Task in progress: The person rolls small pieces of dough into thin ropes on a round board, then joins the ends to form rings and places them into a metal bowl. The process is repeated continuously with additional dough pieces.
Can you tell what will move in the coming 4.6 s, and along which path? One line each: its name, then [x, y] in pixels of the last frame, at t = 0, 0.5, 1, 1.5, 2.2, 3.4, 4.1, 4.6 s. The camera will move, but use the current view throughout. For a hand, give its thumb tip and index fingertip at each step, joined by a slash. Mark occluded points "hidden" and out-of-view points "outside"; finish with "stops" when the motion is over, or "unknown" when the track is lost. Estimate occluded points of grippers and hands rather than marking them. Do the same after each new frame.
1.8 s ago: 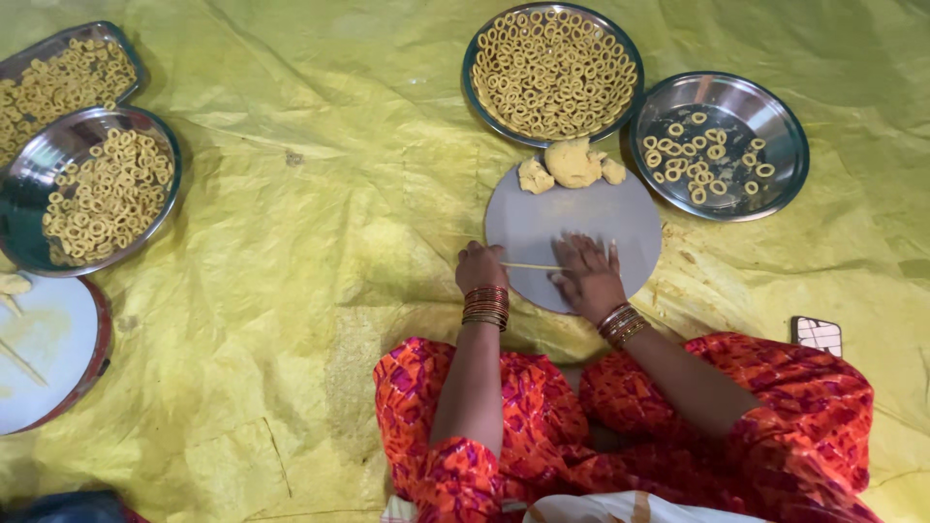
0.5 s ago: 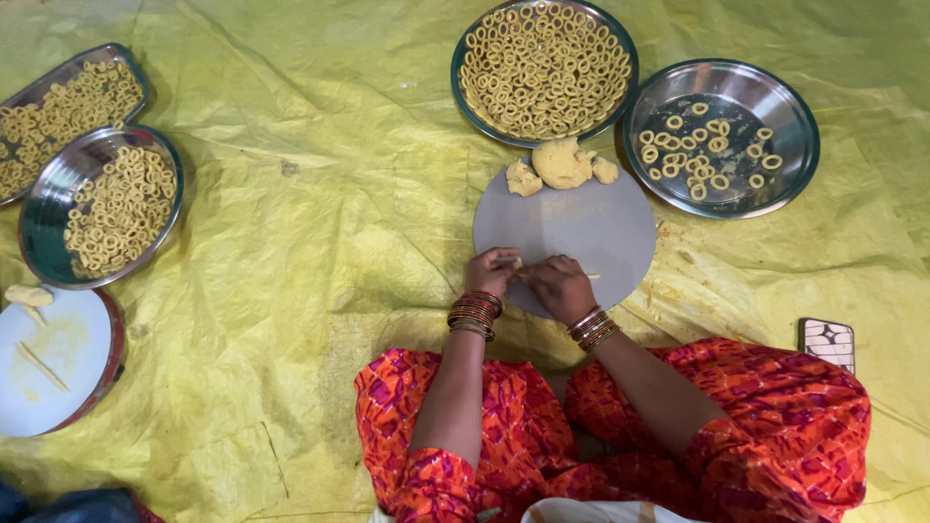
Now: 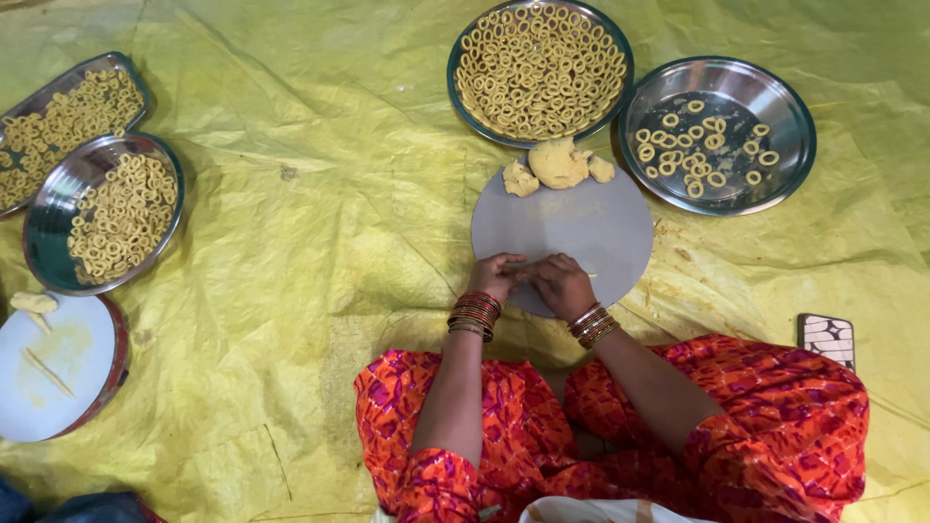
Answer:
thin dough rope: [555, 272] [549, 254] [557, 258] [557, 258] [543, 260] [529, 266] [532, 266] [552, 254]
small dough ring: hidden [518, 265] [532, 268] [646, 184] hidden hidden hidden hidden
left hand: [520, 277]/[526, 260] [522, 275]/[520, 256] [523, 263]/[524, 246] [513, 258]/[510, 252] [518, 272]/[516, 251] [511, 253]/[514, 247] [521, 270]/[522, 253] [516, 267]/[517, 252]
right hand: [534, 277]/[527, 274] [555, 263]/[546, 239] [545, 263]/[533, 262] [675, 205]/[661, 182] [550, 269]/[546, 260] [535, 275]/[531, 264] [534, 270]/[530, 259] [554, 259]/[549, 243]

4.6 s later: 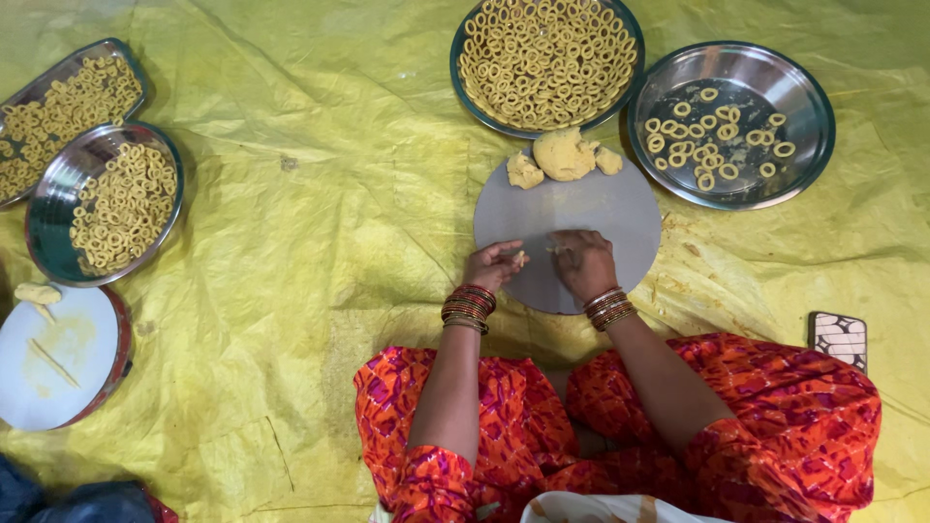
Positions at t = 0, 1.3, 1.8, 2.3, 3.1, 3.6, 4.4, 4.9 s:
thin dough rope: [557, 248] [568, 246] [571, 264] [549, 272] [548, 264] [531, 252] [538, 261] [537, 257]
left hand: [520, 260]/[522, 244] [509, 270]/[497, 244] [510, 270]/[501, 247] [534, 275]/[539, 262] [536, 280]/[539, 265] [524, 255]/[529, 241] [535, 262]/[538, 252] [532, 262]/[535, 237]
right hand: [560, 253]/[555, 237] [634, 204]/[651, 184] [560, 287]/[575, 248] [563, 276]/[558, 267] [562, 262]/[563, 249] [542, 277]/[534, 265] [547, 267]/[541, 257] [564, 255]/[549, 244]

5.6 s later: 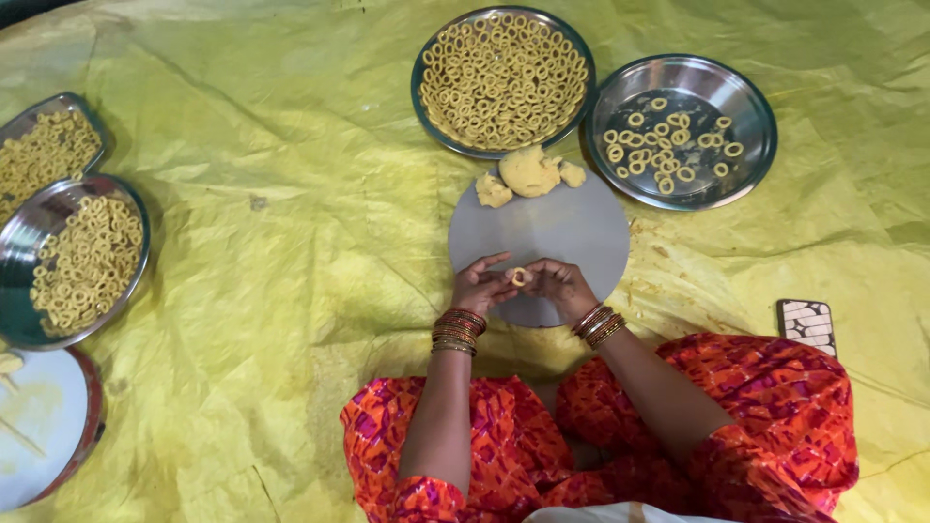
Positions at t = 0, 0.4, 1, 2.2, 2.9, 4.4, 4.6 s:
thin dough rope: [519, 276] [599, 206] hidden hidden hidden hidden hidden
small lump of dough: [573, 174] [573, 174] [573, 174] [573, 174] [575, 173] [563, 282] [570, 258]
left hand: [509, 273]/[508, 256] [508, 279]/[499, 266] [520, 306]/[489, 259] [530, 301]/[520, 282] [542, 339]/[506, 248] [523, 334]/[506, 251] [521, 329]/[508, 246]
right hand: [545, 275]/[527, 270] [621, 210]/[610, 209] [546, 298]/[577, 240] [547, 321]/[571, 244] [571, 190]/[574, 159] [541, 325]/[555, 282] [535, 283]/[567, 238]

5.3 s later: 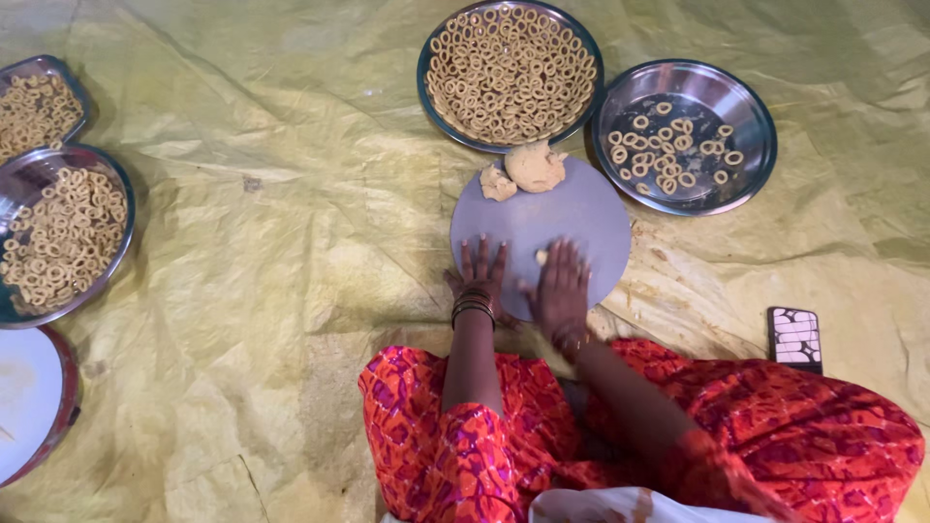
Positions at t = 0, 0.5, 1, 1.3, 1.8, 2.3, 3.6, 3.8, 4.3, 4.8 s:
small lump of dough: [555, 260] [566, 267] [561, 272] [549, 290] [562, 242] [543, 298] [591, 236] [579, 241] stops
short thick dough piece: hidden hidden hidden hidden hidden hidden [553, 264] [538, 252] [561, 206] [571, 170]
left hand: [515, 326]/[504, 245] [518, 325]/[503, 242] [520, 329]/[505, 243] [515, 329]/[502, 244] [516, 331]/[503, 241] [512, 306]/[513, 256] [542, 267]/[549, 241] [530, 257]/[526, 229] [534, 268]/[504, 231] [510, 269]/[498, 251]
right hand: [523, 286]/[559, 244] [522, 252]/[543, 216] [508, 263]/[540, 223] [527, 302]/[545, 263] [549, 203]/[595, 175] [547, 309]/[550, 286] [601, 229]/[593, 229] [579, 241]/[577, 224] [582, 213]/[578, 210] [582, 176]/[583, 174]

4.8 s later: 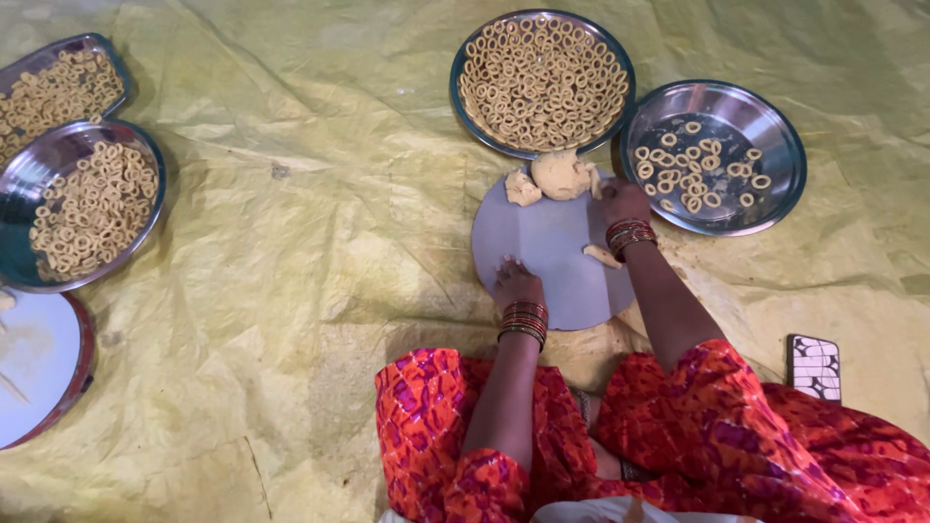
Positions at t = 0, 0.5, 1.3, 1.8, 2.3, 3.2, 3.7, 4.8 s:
small lump of dough: [602, 256] [575, 298] [583, 276] [582, 281] [594, 273] [595, 257] [613, 248] [582, 285]
left hand: [526, 278]/[515, 258] [510, 277]/[513, 265] [511, 273]/[516, 263] [515, 263]/[510, 262] [500, 274]/[506, 254] stops
right hand: [606, 190]/[608, 188] [520, 321]/[557, 282] [543, 286]/[586, 254] [539, 295]/[586, 266] [551, 252]/[589, 222] [559, 243]/[604, 214] [581, 229]/[628, 202] [540, 308]/[580, 274]

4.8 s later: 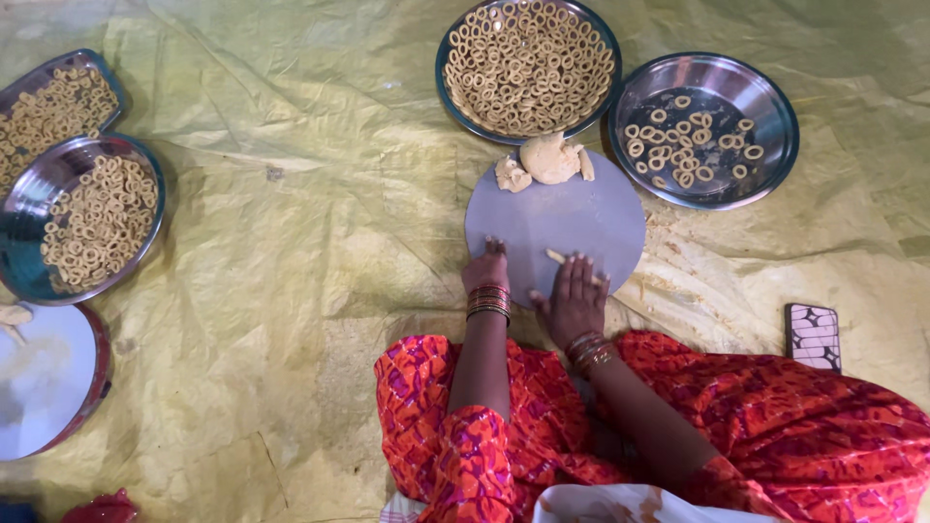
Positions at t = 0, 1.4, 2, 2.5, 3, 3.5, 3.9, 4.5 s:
small lump of dough: [575, 267] [560, 280] [566, 265] [574, 232] [577, 221] [567, 258] [577, 229] [570, 273]
left hand: [491, 262]/[497, 235] [494, 261]/[496, 256] [496, 252]/[493, 240] [494, 257]/[497, 244] [498, 260]/[496, 240] [500, 262]/[496, 246] [495, 262]/[500, 244] [542, 282]/[551, 258]
right hand: [533, 293]/[572, 256] [507, 299]/[523, 254] [561, 289]/[584, 262] [533, 235]/[569, 194] [550, 215]/[588, 174] [547, 298]/[572, 247] [553, 244]/[590, 201] [578, 283]/[576, 272]

